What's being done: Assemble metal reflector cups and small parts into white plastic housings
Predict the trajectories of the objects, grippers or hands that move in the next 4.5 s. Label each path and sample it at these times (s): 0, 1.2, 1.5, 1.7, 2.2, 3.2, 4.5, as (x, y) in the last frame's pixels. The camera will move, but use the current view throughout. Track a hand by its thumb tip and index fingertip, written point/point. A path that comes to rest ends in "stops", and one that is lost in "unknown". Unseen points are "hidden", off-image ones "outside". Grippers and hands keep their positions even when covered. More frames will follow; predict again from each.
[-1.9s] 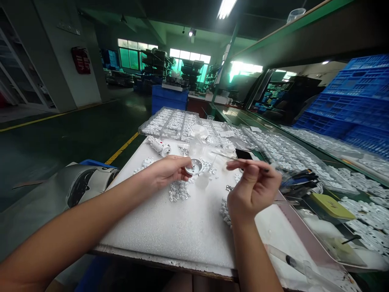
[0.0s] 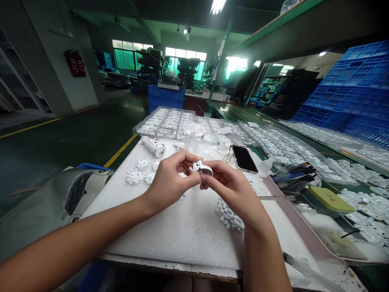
round white housing with metal reflector cup: (202, 169) (219, 157) (214, 159) (215, 159) (204, 168) (197, 165) (187, 166)
translucent squeeze glue bottle: (198, 179) (198, 179) (198, 179) (198, 179) (198, 179) hidden (229, 177)
right hand: (202, 175)/(197, 169) (219, 160)/(218, 155) (215, 162)/(213, 157) (218, 163)/(215, 159) (205, 171)/(202, 166) (203, 169)/(204, 164) (234, 173)/(244, 180)

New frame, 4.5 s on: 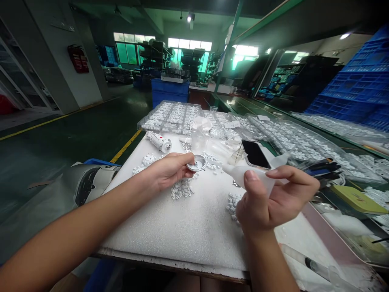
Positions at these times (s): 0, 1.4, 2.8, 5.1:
thin applicator stick: (239, 150) (239, 150) (261, 143) (248, 148)
translucent squeeze glue bottle: (249, 176) (262, 164) (203, 179) (203, 179)
right hand: (253, 171)/(266, 179) (264, 160)/(270, 160) (275, 136)/(267, 135) (272, 141)/(262, 142)

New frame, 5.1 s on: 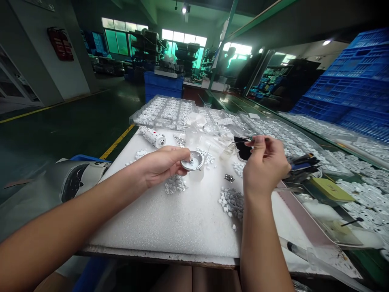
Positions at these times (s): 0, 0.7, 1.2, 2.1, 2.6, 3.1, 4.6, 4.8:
round white housing with metal reflector cup: (193, 160) (196, 154) (252, 138) (238, 143) (216, 151) (214, 152) (204, 145) (186, 135)
thin applicator stick: (241, 143) hidden hidden hidden (233, 144) stops
left hand: (195, 159)/(188, 159) (197, 154)/(195, 147) (199, 143)/(200, 142) (207, 128)/(204, 127) (213, 147)/(223, 145) (216, 140)/(217, 142) (199, 141)/(212, 130) (189, 130)/(191, 123)
right hand: (263, 136)/(254, 137) (210, 155)/(210, 145) (251, 136)/(246, 146) (248, 148)/(248, 144) (221, 157)/(222, 145) (220, 157)/(221, 147) (219, 157)/(236, 141) (197, 170)/(203, 162)

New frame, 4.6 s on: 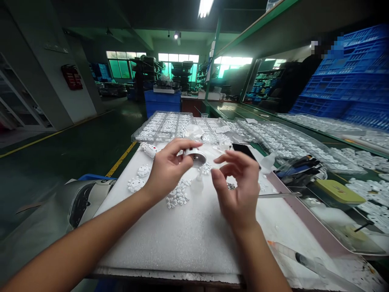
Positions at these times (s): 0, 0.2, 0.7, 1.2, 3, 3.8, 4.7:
round white housing with metal reflector cup: (196, 158) (181, 150) (188, 164) (192, 170) (184, 161) (186, 164) (188, 165)
thin applicator stick: (228, 153) (228, 153) (228, 153) (228, 153) (229, 151) (202, 160) (237, 150)
translucent squeeze glue bottle: (197, 183) (199, 182) (239, 158) (234, 177) (201, 178) stops
left hand: (191, 155)/(201, 144) (183, 145)/(184, 138) (190, 162)/(194, 157) (194, 170)/(197, 167) (187, 159)/(188, 155) (191, 161)/(191, 159) (191, 165)/(193, 161)
right hand: (210, 169)/(223, 153) (195, 182)/(201, 173) (233, 154)/(240, 145) (234, 170)/(243, 172) (228, 151)/(232, 148) (217, 164)/(207, 164) (254, 145)/(247, 146)

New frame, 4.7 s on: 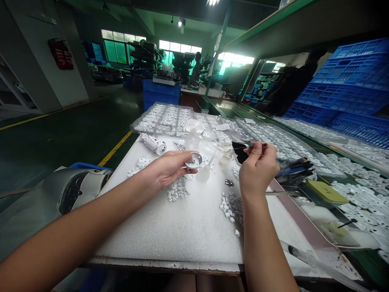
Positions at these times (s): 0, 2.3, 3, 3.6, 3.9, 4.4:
round white housing with metal reflector cup: (194, 159) (298, 171) (206, 155) (205, 158) (204, 156) (210, 159)
right hand: (261, 144)/(252, 144) (278, 174)/(316, 160) (211, 160)/(209, 153) (211, 161)/(209, 157) (212, 161)/(210, 158) (221, 163)/(219, 160)

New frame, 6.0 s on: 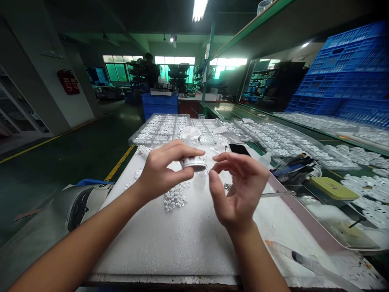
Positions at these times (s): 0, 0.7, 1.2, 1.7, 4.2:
round white housing with metal reflector cup: (194, 163) (177, 154) (185, 165) (187, 168) hidden
thin applicator stick: (225, 151) (225, 151) (225, 151) (225, 151) (228, 144)
translucent squeeze glue bottle: (199, 180) (209, 164) (238, 176) (233, 174) (199, 178)
left hand: (194, 164)/(205, 155) (182, 149)/(181, 153) (188, 161)/(186, 161) (191, 165)/(191, 166) unknown
right hand: (212, 169)/(232, 156) (202, 163)/(210, 166) (236, 167)/(248, 168) (229, 168)/(238, 168) (230, 142)/(231, 145)

